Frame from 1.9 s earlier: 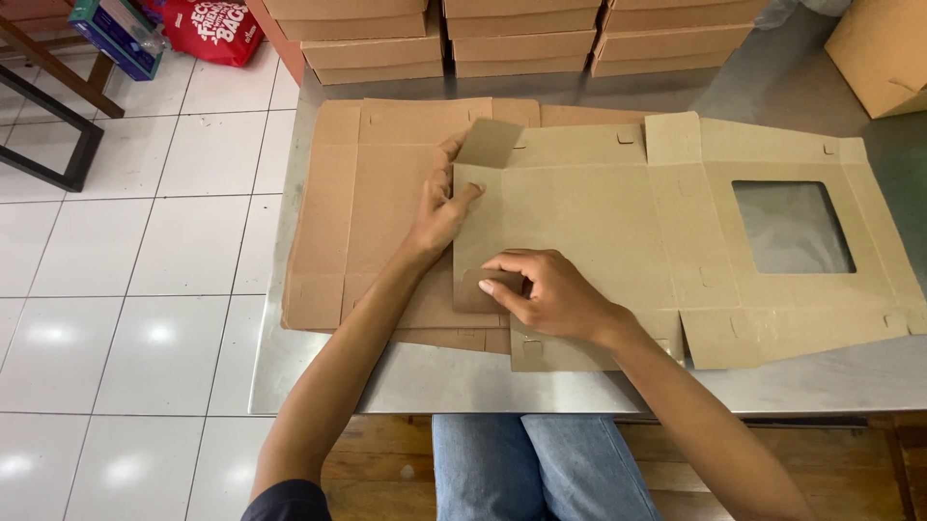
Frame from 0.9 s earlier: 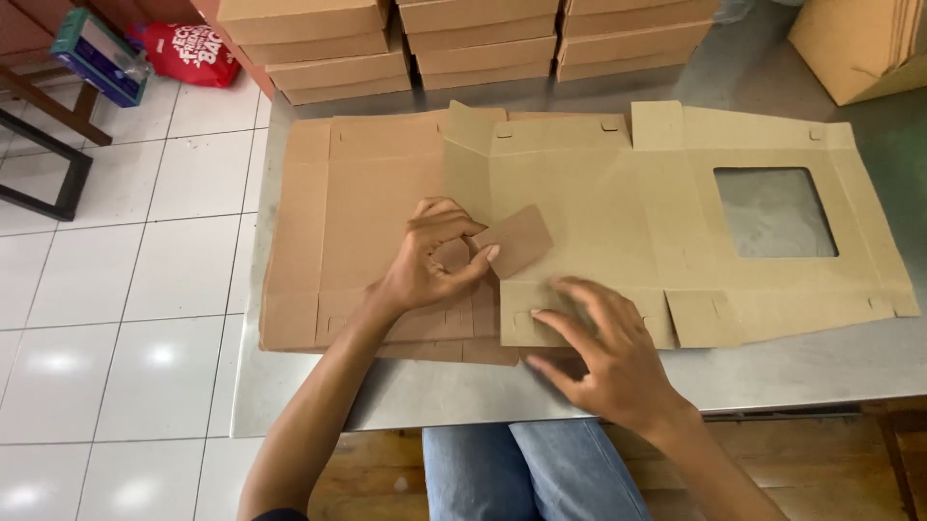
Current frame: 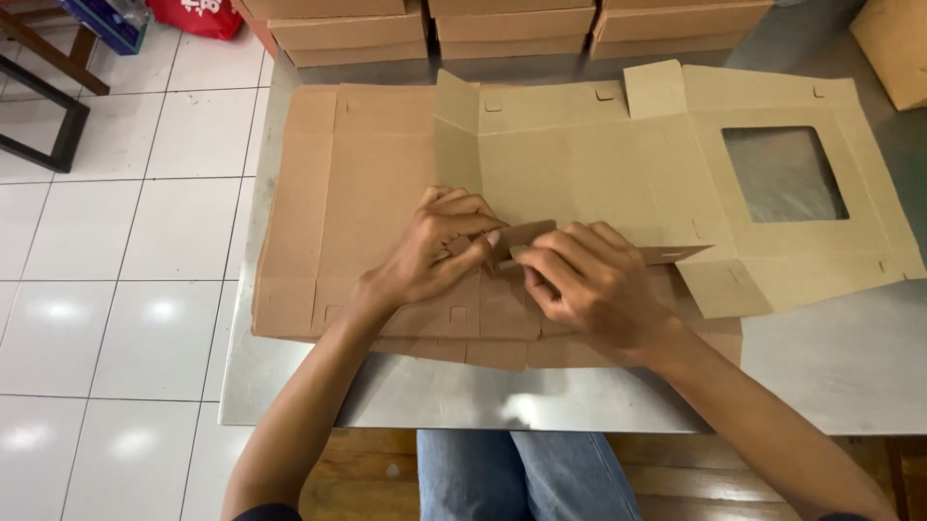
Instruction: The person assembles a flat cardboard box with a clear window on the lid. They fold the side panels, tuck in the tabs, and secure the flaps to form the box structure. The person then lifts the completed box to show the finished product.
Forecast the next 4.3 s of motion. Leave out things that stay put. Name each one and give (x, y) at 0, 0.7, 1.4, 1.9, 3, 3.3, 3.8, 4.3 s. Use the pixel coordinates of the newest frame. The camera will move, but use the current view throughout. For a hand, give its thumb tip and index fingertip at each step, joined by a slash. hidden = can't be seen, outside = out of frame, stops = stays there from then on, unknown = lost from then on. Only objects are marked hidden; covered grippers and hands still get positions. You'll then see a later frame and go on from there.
cardboard box with window lid: (666, 191) (665, 175) (665, 178) (665, 178) (669, 177) stops
left hand: (498, 237)/(509, 243) (510, 245)/(515, 239) (509, 249)/(516, 245) (510, 252)/(517, 249) (520, 286)/(517, 263) (517, 297)/(519, 280) (512, 287)/(515, 275) (515, 279)/(518, 271)
right hand: (525, 259)/(528, 265) (530, 271)/(537, 284) (536, 257)/(546, 276) (533, 272)/(535, 283) (537, 278)/(532, 250) (527, 268)/(531, 286) (520, 260)/(541, 275) (530, 254)/(548, 272)

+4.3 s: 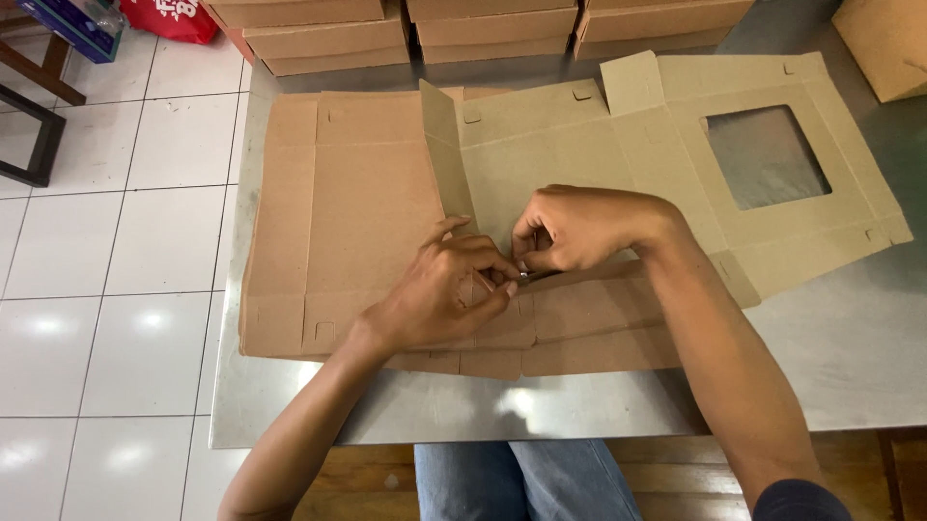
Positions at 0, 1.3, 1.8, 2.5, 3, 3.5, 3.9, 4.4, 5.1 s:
cardboard box with window lid: (659, 179) (609, 180) (607, 182) (577, 175) (570, 176) (581, 188) (576, 190) (583, 195) (585, 181)
left hand: (509, 292)/(511, 284) (417, 246)/(430, 213) (523, 271)/(536, 266) (520, 258)/(521, 272) (522, 260)/(516, 279) (535, 276)/(530, 290) (532, 275)/(524, 290) (533, 282)/(530, 298) (542, 282)/(529, 298)
right hand: (523, 266)/(542, 284) (613, 254)/(598, 248) (632, 285)/(623, 275) (562, 238)/(550, 232) (539, 240)/(532, 240) (560, 250)/(555, 259) (551, 248)/(540, 253) (565, 256)/(548, 259) (556, 265)/(547, 261)

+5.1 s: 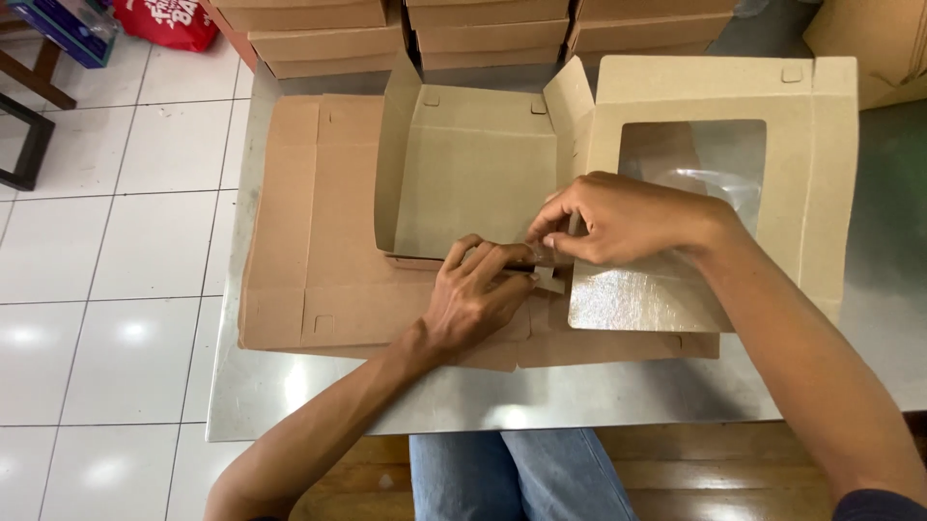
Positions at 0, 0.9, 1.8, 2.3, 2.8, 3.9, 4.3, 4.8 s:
cardboard box with window lid: (577, 177) (584, 176) (588, 180) (600, 192) (602, 196) (598, 185) (592, 187) (588, 186)
left hand: (535, 273)/(524, 289) (540, 294)/(538, 280) (544, 279)/(552, 277) (557, 276)/(556, 287) (552, 285)/(570, 280) (555, 282)/(558, 279) (542, 278)/(544, 282) (535, 279)/(541, 270)
right hand: (549, 256)/(540, 254) (546, 265)/(562, 273) (569, 245)/(582, 256) (599, 254)/(584, 239) (563, 261)/(564, 265) (561, 264)/(576, 273) (558, 256)/(554, 274) (562, 275)/(570, 280)

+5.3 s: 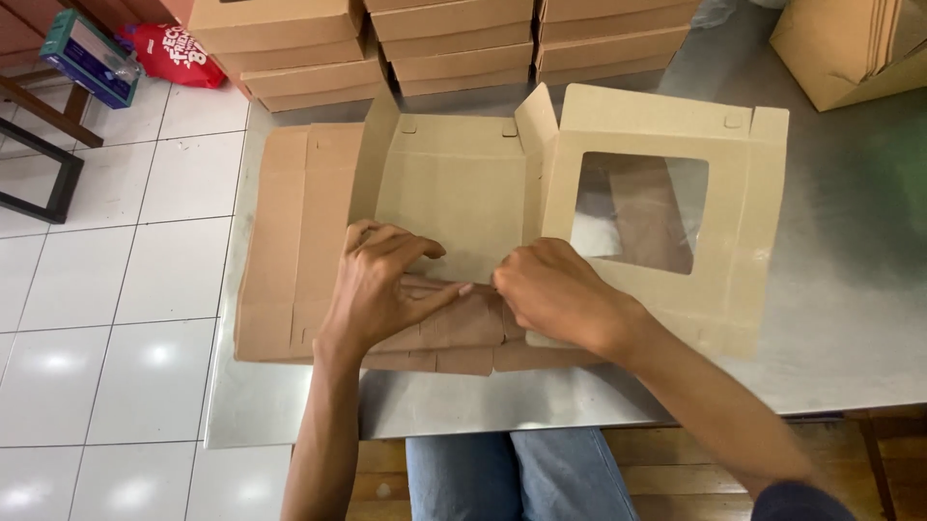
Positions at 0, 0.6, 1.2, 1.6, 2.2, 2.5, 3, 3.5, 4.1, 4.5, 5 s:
cardboard box with window lid: (542, 211) (527, 232) (465, 211) (428, 234) (425, 257) (412, 241) (407, 212) (398, 183) (400, 194) stops
left hand: (465, 287)/(441, 259) (515, 450)/(529, 398) (474, 390)/(485, 394) (527, 352)/(535, 349) (577, 441)/(584, 318) (530, 391)/(539, 274) (536, 326)/(504, 309) (518, 279)/(524, 268) (522, 239)/(518, 253) (502, 228)/(504, 239) (523, 261)/(536, 261)
right hand: (518, 297)/(534, 309) (617, 292)/(600, 308) (582, 238)/(562, 247) (572, 335)/(612, 272) (620, 206)/(601, 168) (575, 138)/(558, 114) (643, 237)/(582, 219) (619, 254)/(584, 242) (591, 238)/(589, 222) (599, 232)/(595, 215) (593, 223)/(592, 221)

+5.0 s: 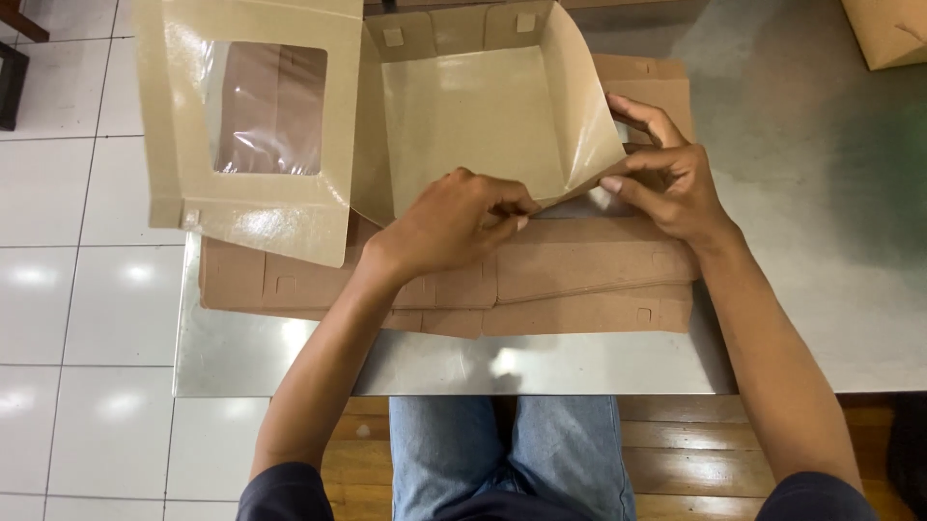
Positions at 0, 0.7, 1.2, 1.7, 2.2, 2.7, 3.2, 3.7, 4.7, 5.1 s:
cardboard box with window lid: (377, 127) (384, 128) (386, 122) (381, 123) (388, 125) (398, 124) (401, 126) (400, 126) (419, 118) (413, 121)
left hand: (519, 221)/(534, 221) (541, 215)/(543, 215) (542, 215)/(549, 226) (546, 210)/(549, 226) (554, 222)/(546, 231) (557, 219)/(556, 226) (553, 223)/(567, 225) (555, 222)/(567, 224) (573, 223)/(576, 234) (569, 227)/(569, 239)
right hand: (601, 181)/(601, 177) (587, 182)/(587, 171) (581, 187)/(583, 190) (586, 185)/(578, 182) (584, 199)/(575, 198) (589, 200)/(581, 204) (591, 203)/(583, 204) (595, 208)/(588, 213) (603, 209)/(585, 197) (594, 219)/(616, 222)

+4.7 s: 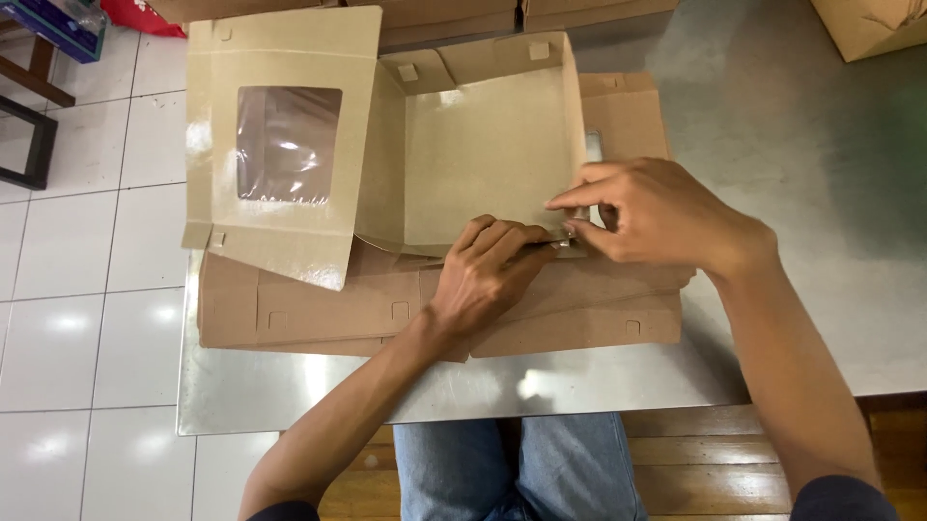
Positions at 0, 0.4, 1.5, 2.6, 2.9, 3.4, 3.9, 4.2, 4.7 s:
cardboard box with window lid: (385, 153) (382, 156) (377, 158) (376, 156) (381, 151) (406, 150) (402, 149) (405, 144) (418, 157)
left hand: (544, 241)/(550, 252) (540, 245)/(543, 257) (541, 259)/(548, 255) (537, 250)/(543, 243) (528, 241)/(514, 209) (443, 257)/(451, 235) (441, 222)/(457, 205) (443, 222)/(451, 209) (463, 220)/(470, 214)
right hand: (571, 226)/(554, 215) (567, 236)/(589, 237) (559, 246)/(572, 243) (563, 256)/(567, 252) (583, 221)/(585, 218) (638, 173)/(632, 186) (503, 236)/(509, 229) (475, 234)/(481, 228) (488, 237)/(490, 254)

